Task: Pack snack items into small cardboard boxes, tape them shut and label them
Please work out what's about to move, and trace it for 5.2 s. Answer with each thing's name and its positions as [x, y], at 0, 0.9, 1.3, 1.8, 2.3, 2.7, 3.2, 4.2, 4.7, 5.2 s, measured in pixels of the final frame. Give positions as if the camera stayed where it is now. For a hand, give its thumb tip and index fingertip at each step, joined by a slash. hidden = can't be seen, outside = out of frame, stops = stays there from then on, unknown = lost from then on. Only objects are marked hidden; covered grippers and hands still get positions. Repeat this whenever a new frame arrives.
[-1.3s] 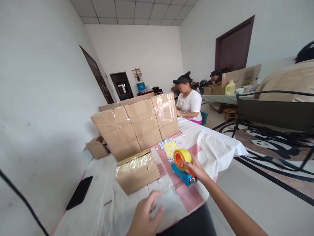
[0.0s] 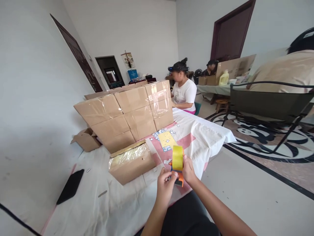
blue and orange tape dispenser with yellow roll: [178, 164] [188, 159] [188, 168] [186, 168] [183, 141] stops
strip of clear tape: hidden [182, 186] [181, 194] [152, 182] [143, 175] [144, 179] [139, 182] [128, 147] [132, 149] hidden
left hand: [177, 170]/[177, 179] [181, 186]/[179, 198] [182, 189]/[183, 199] [148, 185]/[149, 187] [142, 176]/[141, 173] [141, 183]/[140, 178] [140, 191]/[138, 183] [117, 168]/[113, 160] [134, 164]/[128, 150] [140, 163]/[133, 149]
right hand: [183, 154]/[176, 165] [195, 148]/[186, 157] [199, 153]/[189, 156] [191, 153]/[184, 162] [184, 132]/[186, 133] [146, 178]/[145, 174] [139, 184]/[140, 188] [126, 145]/[132, 144] [133, 142]/[134, 142] unknown

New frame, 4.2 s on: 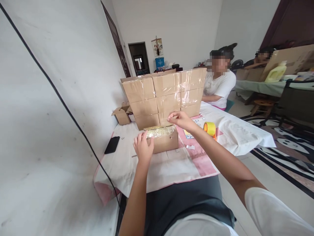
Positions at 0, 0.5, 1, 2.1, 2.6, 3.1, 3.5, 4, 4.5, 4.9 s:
small sheet of blue-edged labels: [190, 147] [190, 147] [190, 147] [189, 147] [189, 148] [193, 147] [194, 152] [181, 147] [192, 136] [188, 126]
left hand: [153, 138]/[149, 131] [163, 140]/[159, 128] [168, 141]/[164, 128] [171, 138]/[170, 131] [171, 139]/[170, 131] [185, 150]/[188, 148] [184, 153]/[188, 151] [173, 148]/[175, 147] unknown

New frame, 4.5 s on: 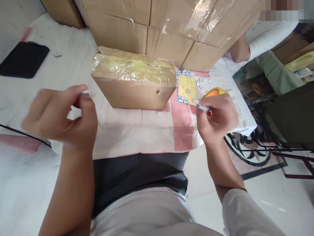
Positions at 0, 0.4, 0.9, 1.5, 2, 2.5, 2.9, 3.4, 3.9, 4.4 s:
small sheet of blue-edged labels: [203, 107] [189, 84] [187, 91] stops
small white label sticker: hidden [127, 111] [139, 122] [138, 121] [139, 122] [139, 123] [156, 130] [166, 134] [183, 93] [168, 91]
small white paper scrap: [159, 113] [159, 113] [159, 113] [158, 115] [186, 95] [189, 89] hidden hidden hidden hidden
right hand: [201, 106]/[199, 102] [190, 87]/[186, 86] [190, 89]/[186, 88] [164, 117]/[161, 114] [187, 96]/[187, 101] [190, 87]/[193, 90] [170, 131]/[167, 124] [177, 136]/[176, 139] [185, 93]/[184, 94] [169, 91]/[168, 91]

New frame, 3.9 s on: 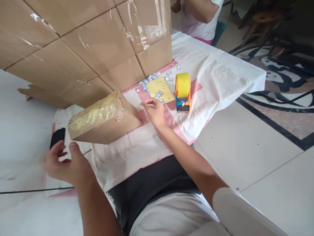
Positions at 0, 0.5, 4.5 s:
small cardboard box with taped top: [104, 119] [103, 119] [157, 27]
small white label sticker: [142, 104] [134, 109] [157, 40]
left hand: [76, 144]/[63, 141] [84, 141]/[77, 139] [91, 142]/[101, 139]
right hand: [144, 103]/[144, 105] [134, 109]/[134, 109] [159, 66]/[163, 70]

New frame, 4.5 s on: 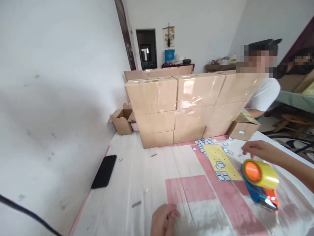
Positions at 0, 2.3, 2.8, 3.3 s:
small cardboard box with flaps: [122, 121] [129, 180] [169, 178] [172, 173]
purple snack packet: [135, 127] [198, 182] [220, 168] hidden
left hand: [163, 205]/[168, 204] [96, 210]/[101, 210] [130, 188]/[133, 192] [149, 182]/[150, 183]
right hand: [239, 149]/[241, 154] [203, 162]/[202, 165] [231, 168]/[219, 158] unknown

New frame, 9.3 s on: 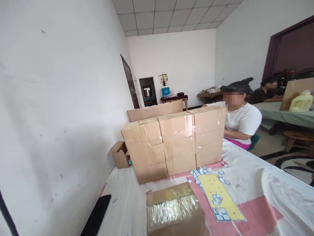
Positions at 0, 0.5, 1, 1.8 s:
strip of clear tape: hidden [212, 221] outside [183, 233]
left hand: [217, 216]/[213, 207] outside/[215, 222] outside outside

